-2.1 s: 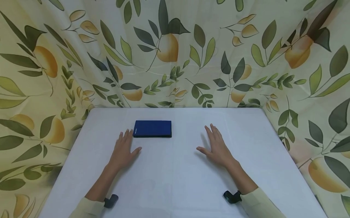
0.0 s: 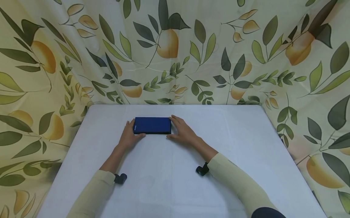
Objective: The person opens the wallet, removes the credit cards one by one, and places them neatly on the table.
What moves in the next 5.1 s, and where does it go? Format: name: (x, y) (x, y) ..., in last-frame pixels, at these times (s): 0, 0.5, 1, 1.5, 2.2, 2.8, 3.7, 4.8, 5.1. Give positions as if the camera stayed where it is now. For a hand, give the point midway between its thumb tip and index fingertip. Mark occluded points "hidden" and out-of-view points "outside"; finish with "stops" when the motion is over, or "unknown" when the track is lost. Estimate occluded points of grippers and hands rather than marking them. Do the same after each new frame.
right hand: (174, 126) (172, 126) (172, 124) (172, 122) (173, 117) (174, 113) (176, 111) (178, 113) (178, 114)

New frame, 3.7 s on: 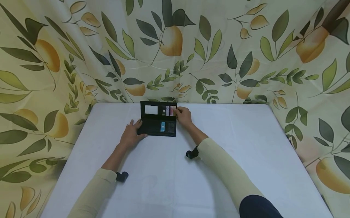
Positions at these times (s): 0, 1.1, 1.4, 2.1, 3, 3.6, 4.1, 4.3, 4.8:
right hand: (180, 110) (182, 112) (182, 113) (180, 114) (169, 128) stops

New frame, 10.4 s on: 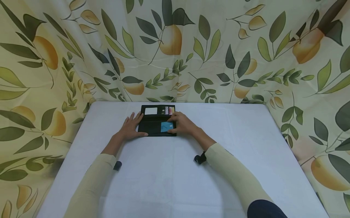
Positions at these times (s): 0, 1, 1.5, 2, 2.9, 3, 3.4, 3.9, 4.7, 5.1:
light blue credit card: (167, 127) (171, 123) (175, 118) (178, 114) (183, 112) stops
right hand: (174, 127) (181, 123) (184, 118) (187, 114) (192, 111) stops

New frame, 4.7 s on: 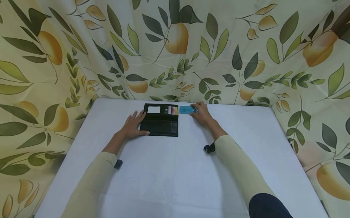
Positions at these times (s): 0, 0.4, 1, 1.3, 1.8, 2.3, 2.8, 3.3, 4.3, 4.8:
right hand: (197, 109) (197, 109) (197, 109) (197, 109) (197, 109) (197, 109) (194, 109) (187, 113) (178, 122) (174, 126)

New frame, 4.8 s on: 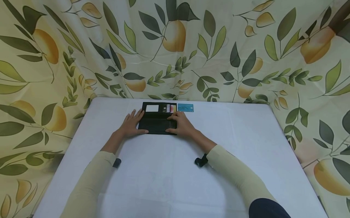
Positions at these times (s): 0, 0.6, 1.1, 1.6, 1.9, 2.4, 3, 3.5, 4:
black credit card: (171, 125) (170, 125) (171, 125) (171, 125) (171, 125) (171, 124) (171, 124) (172, 125) (178, 120)
right hand: (173, 125) (173, 125) (173, 125) (176, 125) (173, 125) (173, 126) (177, 125) (181, 124) (186, 120)

